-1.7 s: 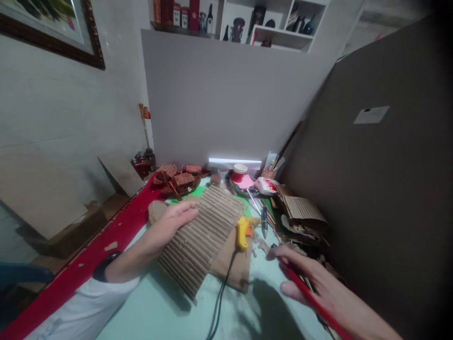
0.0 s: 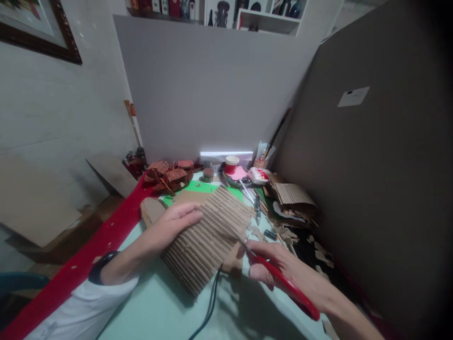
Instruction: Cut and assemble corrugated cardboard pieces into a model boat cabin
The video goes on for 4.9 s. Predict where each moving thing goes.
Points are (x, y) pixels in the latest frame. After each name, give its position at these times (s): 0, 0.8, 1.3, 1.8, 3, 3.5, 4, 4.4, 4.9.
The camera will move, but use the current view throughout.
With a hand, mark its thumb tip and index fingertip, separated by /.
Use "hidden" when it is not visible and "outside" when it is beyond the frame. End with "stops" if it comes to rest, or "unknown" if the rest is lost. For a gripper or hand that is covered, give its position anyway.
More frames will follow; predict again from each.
large corrugated cardboard piece: (205, 238) (195, 261) (207, 253) (209, 257) (212, 264) (213, 260) (217, 264) (212, 267) (213, 274)
red-handled scissors: (265, 266) (265, 278) (266, 281) (262, 281) (259, 287) (253, 276) (263, 279) (257, 289) (256, 296)
left hand: (204, 212)/(215, 209) (203, 215)/(207, 228) (206, 219)/(214, 229) (212, 224)/(208, 241) (208, 229)/(204, 248) (210, 228)/(198, 249) (209, 227)/(217, 210) (206, 228)/(208, 235) (212, 229)/(206, 246)
right hand: (244, 268)/(248, 269) (239, 277)/(265, 290) (236, 284)/(270, 287) (235, 292)/(264, 285) (239, 299)/(244, 248) (229, 284)/(243, 252) (240, 309)/(257, 282) (250, 335)/(258, 277) (234, 331)/(249, 286)

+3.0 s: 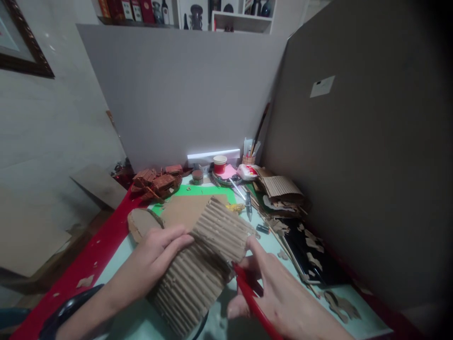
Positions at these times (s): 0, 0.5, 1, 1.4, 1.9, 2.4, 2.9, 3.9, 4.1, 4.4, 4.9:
large corrugated cardboard piece: (198, 269) (197, 266) (201, 269) (196, 273) (197, 281) (199, 278) (201, 271) (202, 269) (199, 268) (198, 268) (199, 257)
red-handled scissors: (244, 286) (239, 276) (248, 277) (243, 289) (242, 297) (241, 293) (244, 282) (242, 275) (240, 273) (239, 269) (240, 264)
left hand: (192, 233)/(190, 254) (192, 232)/(182, 256) (190, 232)/(200, 213) (188, 233)/(192, 240) (194, 234)/(190, 252) (201, 235)/(193, 251) (208, 235)/(200, 243) (214, 238)/(202, 236) (212, 239)/(201, 237) (208, 238)/(198, 235) (207, 229)/(206, 225)
right hand: (224, 303)/(230, 248) (214, 288)/(230, 252) (223, 314)/(245, 281) (235, 339)/(246, 275) (217, 338)/(238, 287) (209, 318)/(236, 281) (216, 301)/(233, 268) (220, 294)/(232, 265) (214, 293)/(234, 265) (214, 284)/(235, 269) (223, 277)/(224, 256)

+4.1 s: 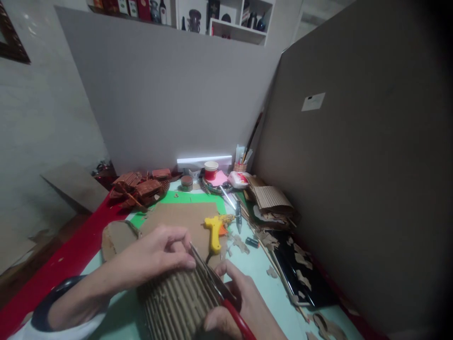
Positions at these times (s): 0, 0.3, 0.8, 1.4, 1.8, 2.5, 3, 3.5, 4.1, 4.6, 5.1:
large corrugated cardboard piece: (178, 300) (178, 301) (180, 286) (178, 301) (175, 297) (172, 275) (153, 264) (156, 266) (170, 248) (169, 251) (163, 231)
red-handled scissors: (226, 304) (225, 301) (227, 294) (226, 305) (221, 302) (230, 294) (244, 243) (235, 237) (277, 190) (211, 228) (228, 234)
small corrugated cardboard offcut: hidden hidden hidden hidden hidden (208, 247) (210, 268) (213, 275) (249, 220) (245, 218) (241, 216)
left hand: (197, 262)/(184, 259) (192, 261)/(181, 257) (192, 251)/(191, 245) (194, 259)/(189, 254) (195, 258)/(188, 253) (187, 235)/(183, 230) (181, 234)/(180, 239) (186, 239)/(187, 245) (170, 203)/(165, 214) (178, 209)/(174, 221) (164, 219)/(172, 206)
right hand: (194, 337)/(220, 291) (194, 326)/(221, 297) (206, 319)/(210, 281) (200, 332)/(202, 285) (204, 321)/(192, 284) (212, 313)/(207, 275) (236, 233)/(232, 222) (216, 245)/(219, 225) (267, 197)/(276, 184) (189, 239)/(205, 218) (211, 248)/(212, 230)

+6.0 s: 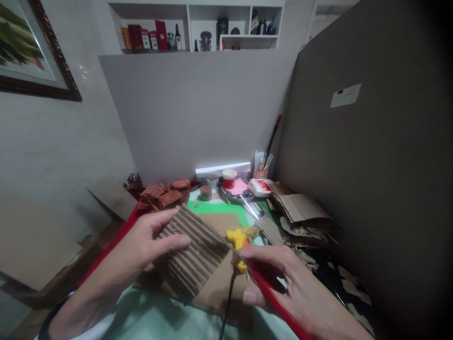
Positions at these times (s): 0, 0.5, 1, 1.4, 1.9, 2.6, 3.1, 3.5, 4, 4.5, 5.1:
large corrugated cardboard piece: (191, 251) (192, 255) (196, 257) (201, 262) (205, 268) (210, 278) (212, 286) (208, 292) (223, 334) outside (157, 284)
red-handled scissors: (262, 283) (260, 282) (262, 284) (263, 289) (264, 295) (264, 300) (259, 301) (254, 299) (273, 330) outside (293, 287)
left hand: (193, 240)/(199, 218) (195, 234)/(202, 227) (196, 230)/(201, 236) (204, 235)/(204, 248) (210, 246)/(210, 256) (216, 256)/(214, 273) (222, 263)/(216, 281) (218, 266)/(219, 274) (235, 295)/(234, 309) (241, 315)/(239, 330) (154, 234)/(164, 217)
right hand: (240, 289)/(253, 301) (242, 291)/(237, 255) (244, 278)/(234, 264) (237, 295)/(236, 265) (224, 298)/(237, 291) (221, 294)/(257, 303) (217, 299)/(247, 306) (213, 305)/(245, 308) (231, 317)/outside outside (296, 305)/(290, 293)

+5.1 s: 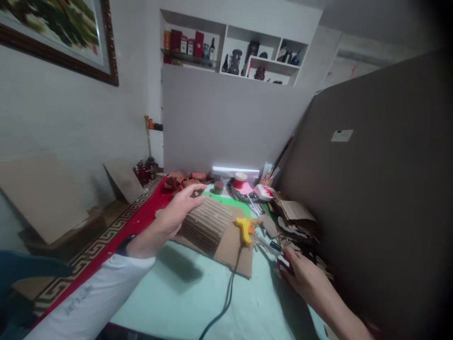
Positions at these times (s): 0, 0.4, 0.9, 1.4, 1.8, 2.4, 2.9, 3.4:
large corrugated cardboard piece: (205, 225) (201, 230) (187, 201) (176, 200) (181, 204) (190, 218) (210, 218) (215, 219)
cardboard boat hull: (163, 215) (163, 215) (163, 215) (163, 215) (183, 235) (179, 252) (205, 261) (202, 265)
left hand: (208, 195)/(210, 188) (208, 199)/(211, 191) (174, 198)/(179, 180) (164, 191)/(170, 191) (170, 199)/(176, 193) (186, 204)/(192, 200) (199, 203)/(210, 203) (201, 229)/(214, 209)
right hand: (283, 266)/(280, 260) (243, 230)/(241, 211) (205, 185)/(205, 183) (191, 197)/(189, 201) (195, 203)/(192, 216) (189, 242)/(191, 239) (215, 238)/(220, 223) (220, 235)/(222, 231)

